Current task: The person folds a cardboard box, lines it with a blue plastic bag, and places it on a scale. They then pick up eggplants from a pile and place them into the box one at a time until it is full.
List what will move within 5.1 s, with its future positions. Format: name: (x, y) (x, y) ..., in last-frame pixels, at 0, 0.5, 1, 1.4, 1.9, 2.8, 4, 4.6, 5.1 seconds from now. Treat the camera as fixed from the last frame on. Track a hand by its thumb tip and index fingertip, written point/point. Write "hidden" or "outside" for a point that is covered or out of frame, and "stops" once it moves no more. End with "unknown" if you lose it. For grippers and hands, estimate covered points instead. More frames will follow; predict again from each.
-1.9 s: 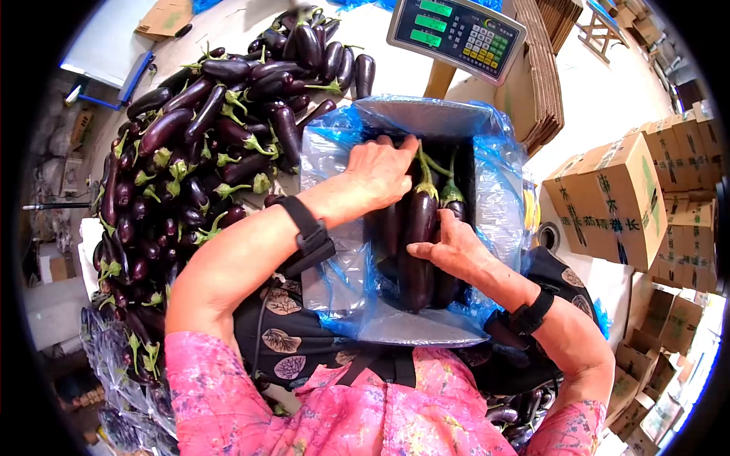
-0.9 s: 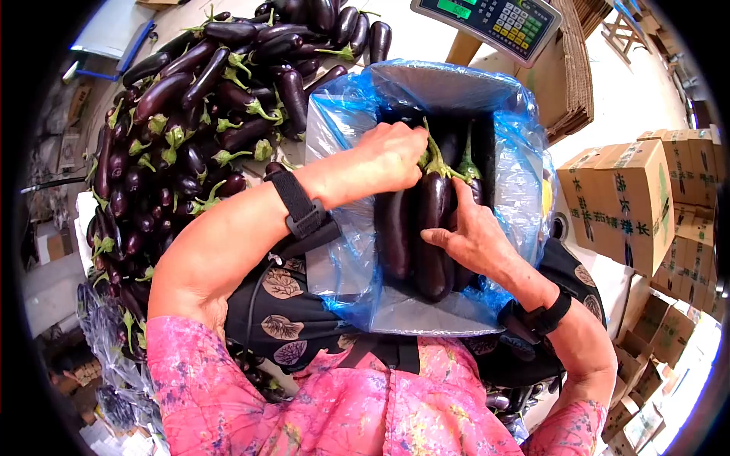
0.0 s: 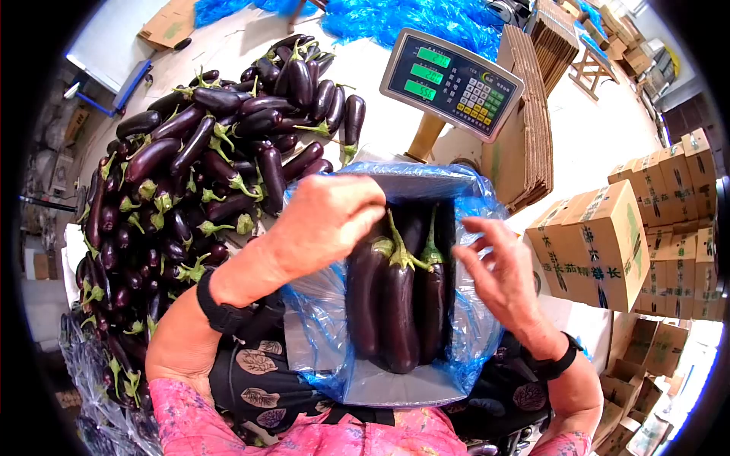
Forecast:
cardboard box: (396, 285) (399, 283) (392, 282) (375, 294) (348, 297) (386, 288) (395, 292) (388, 278) (388, 278)
blue plastic liner bag: (396, 285) (399, 280) (392, 280) (375, 294) (348, 297) (385, 285) (395, 302) stops
left hand: (375, 211)/(377, 197) (332, 197)/(340, 156) (324, 173)/(332, 165) (312, 230)/(316, 222) (334, 320)/(338, 302) (319, 201)/(322, 176) (374, 247)/(390, 203) (380, 239)/(386, 221) (377, 253)/(383, 221)
right hand: (460, 252)/(467, 224) (473, 206)/(487, 167) (485, 183)/(484, 184) (489, 264)/(488, 264) (404, 327)/(399, 301) (468, 191)/(483, 164) (403, 319)/(436, 265) (400, 310)/(428, 262) (392, 317)/(422, 266)

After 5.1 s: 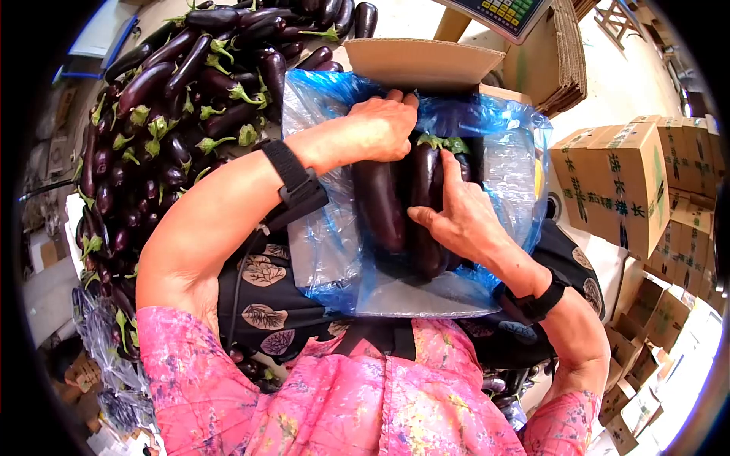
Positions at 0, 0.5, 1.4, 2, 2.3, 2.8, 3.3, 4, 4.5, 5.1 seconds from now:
blue plastic liner bag: (413, 196) (405, 164) stops
plump curved eggplant: (379, 196) (345, 181) (226, 216) (233, 211) stops
long-stemmed eggplant: (428, 205) (425, 198) (379, 201) (365, 204) (360, 207) (363, 210) (352, 208) (345, 190) (341, 175) (363, 165)
left hand: (398, 139)/(404, 108) (372, 114)/(402, 67) (191, 199)/(196, 177) (245, 279)/(244, 267) (246, 291)/(241, 276) (216, 253)/(208, 245) (143, 135)/(116, 132) (176, 85)/(170, 66) (167, 66)/(163, 57) (197, 90)/(187, 83)
right hand: (416, 211)/(450, 156) (421, 212)/(449, 147) (383, 202)/(411, 143) (372, 208)/(398, 142) (366, 200)/(394, 158) (375, 183)/(389, 167) (377, 188)/(387, 186) (371, 199)/(378, 184) (358, 191)/(381, 186) (370, 190)/(399, 181)

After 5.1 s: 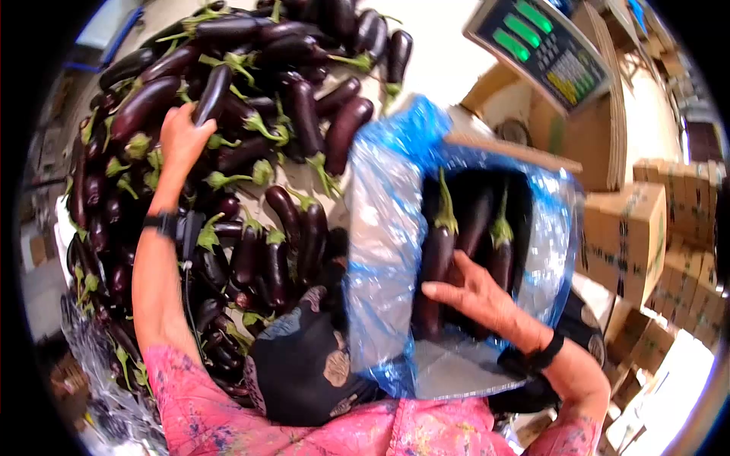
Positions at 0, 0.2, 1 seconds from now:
long-stemmed eggplant: (435, 274) (449, 284) (449, 284)
glossy dark eggplant: (212, 95) (220, 168) (473, 318)
left hand: (210, 121)/(196, 109) (189, 194)/(211, 190) (448, 381)/(477, 298)
right hand: (430, 288)/(445, 262) (459, 275)/(457, 260) (517, 346)/(506, 287)

